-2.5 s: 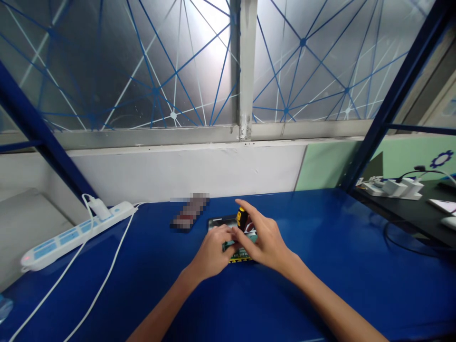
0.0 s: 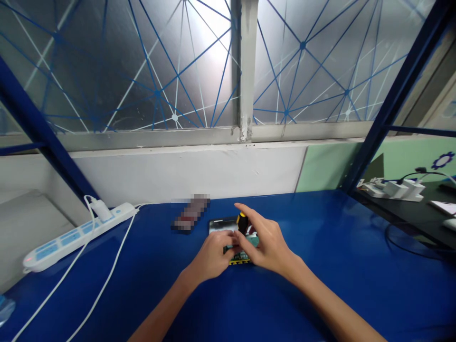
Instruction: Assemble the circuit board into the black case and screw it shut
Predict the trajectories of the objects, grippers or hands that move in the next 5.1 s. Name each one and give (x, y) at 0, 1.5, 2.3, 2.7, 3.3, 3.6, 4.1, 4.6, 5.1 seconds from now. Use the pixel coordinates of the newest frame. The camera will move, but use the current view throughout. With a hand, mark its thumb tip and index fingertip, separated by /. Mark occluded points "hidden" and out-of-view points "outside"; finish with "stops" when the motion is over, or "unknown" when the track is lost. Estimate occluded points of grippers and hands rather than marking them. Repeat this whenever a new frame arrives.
black and yellow screwdriver: (242, 223) (248, 217) (269, 213) (270, 211) (264, 206) stops
tiny dark screw: hidden hidden (275, 254) (274, 249) hidden hidden hidden hidden (247, 239)
left hand: (236, 247)/(243, 255) (248, 261)/(250, 246) (248, 266)/(249, 253) (252, 267)/(251, 253) (256, 260)/(256, 257) (253, 256)/(253, 255) (246, 248)/(249, 253) (247, 251)/(251, 251) (247, 245)/(252, 248)
right hand: (241, 234)/(237, 206) (247, 225)/(244, 200) (269, 218)/(259, 200) (270, 217)/(261, 199) (260, 211)/(260, 192) (259, 210)/(260, 192) (259, 210)/(261, 191) (259, 211)/(261, 191) (261, 208)/(265, 188)

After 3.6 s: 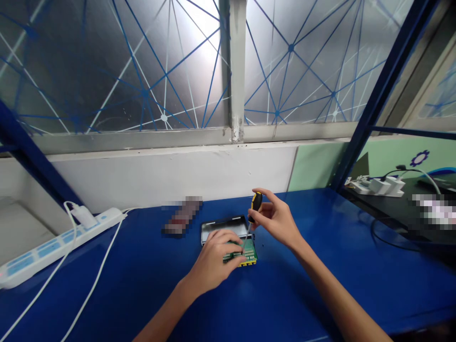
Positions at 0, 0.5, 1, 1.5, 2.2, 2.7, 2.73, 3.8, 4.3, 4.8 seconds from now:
black and yellow screwdriver: (254, 209) (254, 208) (254, 207) (256, 206) (261, 201) (263, 201) (263, 201) (256, 207) (250, 211) (249, 212)
tiny dark screw: hidden hidden hidden (239, 241) (234, 233) (234, 233) (234, 233) hidden hidden hidden
left hand: (246, 258)/(246, 257) (238, 250)/(242, 256) (240, 254)/(243, 253) (240, 247)/(244, 251) (234, 238)/(240, 238) (234, 236)/(238, 238) (234, 236)/(239, 238) (239, 241)/(242, 235) (240, 243)/(244, 236) (241, 245)/(245, 241)
right hand: (251, 212)/(252, 193) (251, 212)/(253, 192) (251, 213)/(253, 192) (253, 210)/(256, 189) (261, 201)/(269, 183) (264, 200)/(271, 181) (263, 200)/(271, 181) (254, 210)/(254, 189) (249, 215)/(246, 194) (249, 216)/(245, 197)

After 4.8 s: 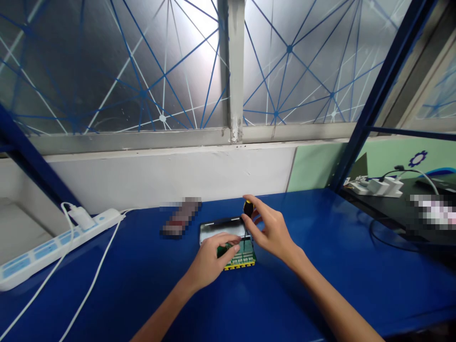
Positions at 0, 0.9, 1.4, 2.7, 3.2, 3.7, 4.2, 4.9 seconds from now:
left hand: (239, 246)/(243, 242) (245, 266)/(245, 246) (244, 272)/(243, 247) (243, 234)/(246, 233) (241, 231)/(250, 237) (242, 231)/(248, 235) (242, 233)/(249, 231) (241, 234)/(251, 230)

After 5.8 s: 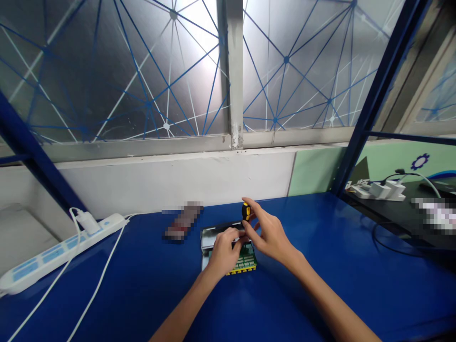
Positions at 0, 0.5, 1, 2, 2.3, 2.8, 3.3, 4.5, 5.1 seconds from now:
black and yellow screwdriver: (247, 215) (247, 217) (249, 218) (249, 219) (248, 218) (250, 218) (248, 218) (269, 208) (265, 215)
right hand: (249, 224)/(244, 199) (244, 224)/(244, 200) (245, 225)/(244, 201) (246, 223)/(244, 200) (251, 226)/(243, 202) (247, 222)/(243, 205) (247, 226)/(243, 204) (266, 208)/(266, 192) (262, 215)/(259, 199)

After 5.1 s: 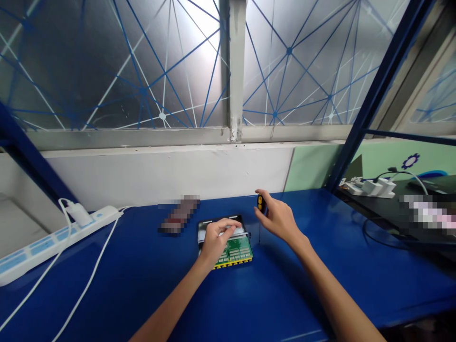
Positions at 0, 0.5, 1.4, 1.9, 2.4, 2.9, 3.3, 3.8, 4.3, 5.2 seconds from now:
black and yellow screwdriver: (261, 209) (264, 203) (262, 203) (255, 203) (212, 208) (210, 210) stops
tiny dark screw: (259, 244) (252, 236) (248, 235) hidden hidden hidden hidden hidden hidden hidden
left hand: (235, 226)/(242, 228) (249, 244)/(252, 237) (249, 239)/(251, 241) (245, 232)/(247, 233) (217, 240)/(220, 243) (213, 241)/(216, 242) (216, 236)/(216, 237) (212, 237)/(209, 244) stops
right hand: (259, 209)/(256, 194) (261, 203)/(262, 187) (258, 204)/(261, 185) (249, 208)/(255, 185) (209, 219)/(212, 194) (209, 221)/(208, 197) (209, 221)/(208, 197) (210, 227)/(210, 194) (211, 225)/(214, 195) (211, 226)/(214, 197)

